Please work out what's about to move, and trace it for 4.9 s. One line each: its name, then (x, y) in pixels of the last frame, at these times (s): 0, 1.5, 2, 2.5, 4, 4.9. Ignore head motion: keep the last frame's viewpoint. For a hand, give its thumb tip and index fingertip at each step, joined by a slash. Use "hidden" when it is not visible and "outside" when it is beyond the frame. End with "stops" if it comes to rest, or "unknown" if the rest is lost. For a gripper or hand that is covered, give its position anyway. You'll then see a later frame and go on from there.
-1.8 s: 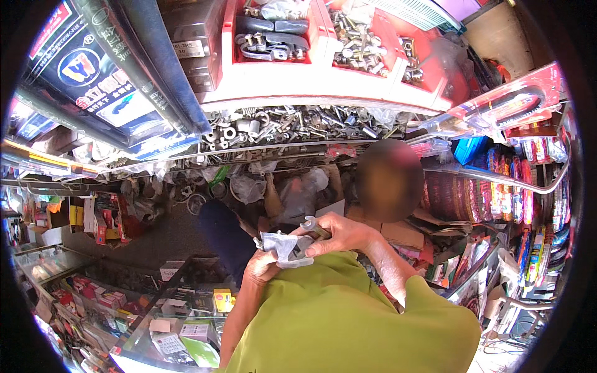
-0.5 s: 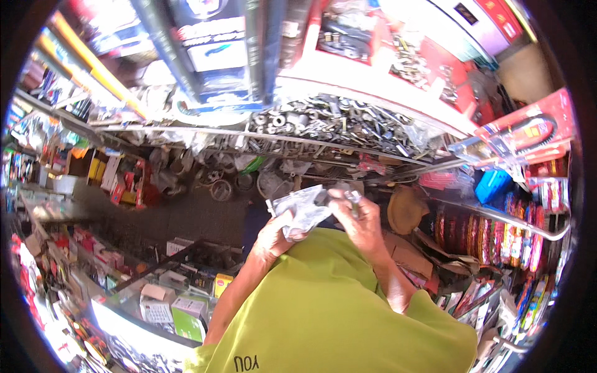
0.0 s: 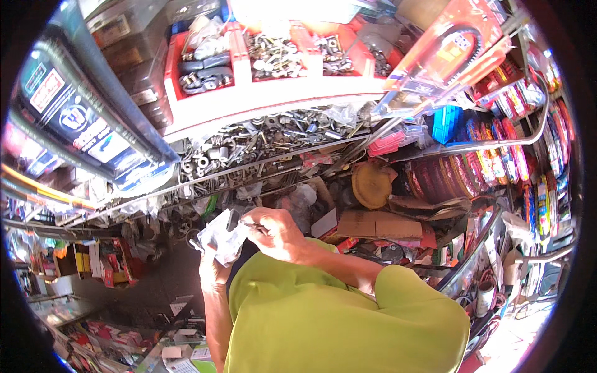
clear plastic bag: (222, 239) (201, 146) stops
metal U-bolts: (199, 245) (228, 240) (221, 238) stops
left hand: (208, 244)/(219, 225) (223, 225)/(239, 226) (218, 226)/(231, 224) (222, 226)/(234, 224) (219, 229)/(228, 225) (225, 229)/(233, 225)
right hand: (247, 229)/(246, 224) (224, 126)/(232, 118) (289, 115)/(292, 99) (297, 114)/(291, 100) (279, 93)/(275, 77) (273, 93)/(271, 76)

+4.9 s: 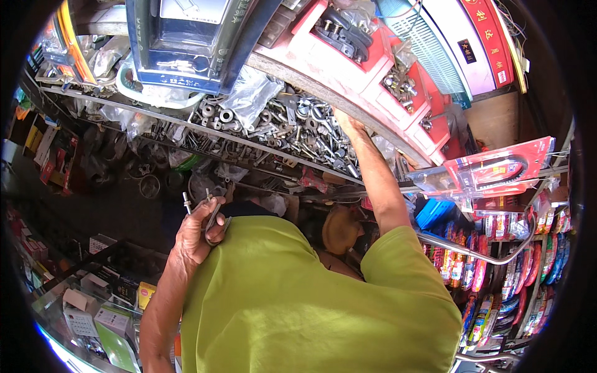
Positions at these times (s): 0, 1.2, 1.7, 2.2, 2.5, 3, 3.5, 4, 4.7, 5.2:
metal U-bolts: (201, 212) (188, 205) (183, 205) (191, 211) stops
left hand: (211, 201)/(221, 201) (193, 190)/(206, 192) (187, 190)/(200, 193) (197, 198)/(207, 201) (198, 197)/(208, 199) (200, 198)/(209, 200) (202, 202)/(211, 203) (205, 203)/(214, 205) (204, 202)/(212, 203) (201, 202)/(209, 203)
right hand: (328, 100)/(336, 84) (308, 83)/(317, 79) (319, 84)/(314, 85) (284, 111)/(297, 90) (300, 108)/(305, 79) (312, 115)/(314, 81) (324, 118)/(328, 107) (312, 121)/(317, 117) (318, 97)/(324, 92) (317, 104)/(322, 98)

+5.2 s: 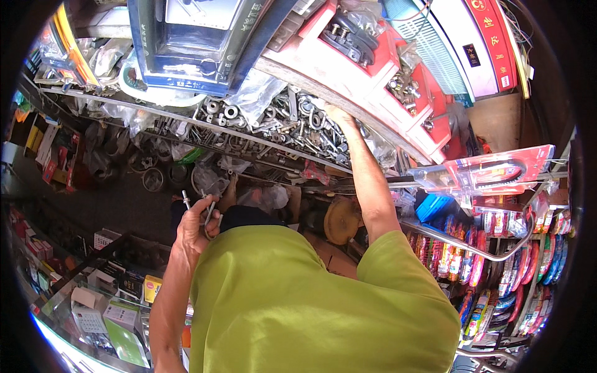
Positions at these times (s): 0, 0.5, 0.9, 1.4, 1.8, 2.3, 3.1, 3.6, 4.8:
metal U-bolts: (199, 207) (199, 209) (200, 213) (198, 210) (201, 210) (210, 205) (202, 197) (212, 206) (203, 203)
open-ended steel wrench: hidden hidden hidden hidden (342, 157) (320, 172) (302, 187) (352, 144) hidden
small whitish plastic parts packet: hidden (330, 117) (324, 122) (332, 129) (330, 136) (294, 169) (243, 183) (332, 132) (332, 132)
left hand: (207, 197)/(215, 197) (208, 198)/(215, 199) (208, 202)/(216, 203) (206, 197)/(213, 199) (209, 198)/(216, 200) (223, 198)/(229, 192) (245, 209)/(230, 186) (236, 201)/(233, 190) (221, 193)/(224, 187)
right hand: (321, 99)/(325, 92) (343, 109)/(339, 105) (334, 114)/(331, 117) (335, 129)/(331, 126) (336, 132)/(333, 131) (293, 177)/(289, 167) (264, 204)/(266, 189) (335, 143)/(342, 142) (332, 93)/(326, 91)

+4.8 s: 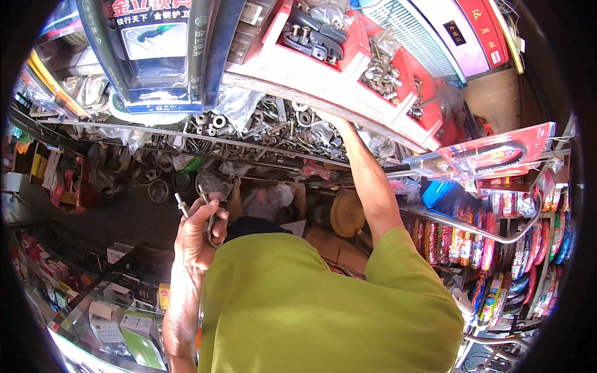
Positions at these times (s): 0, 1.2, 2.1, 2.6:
right hand: (319, 89)/(314, 88) (285, 111)/(292, 97) (298, 107)/(303, 98) (253, 91)/(270, 77)

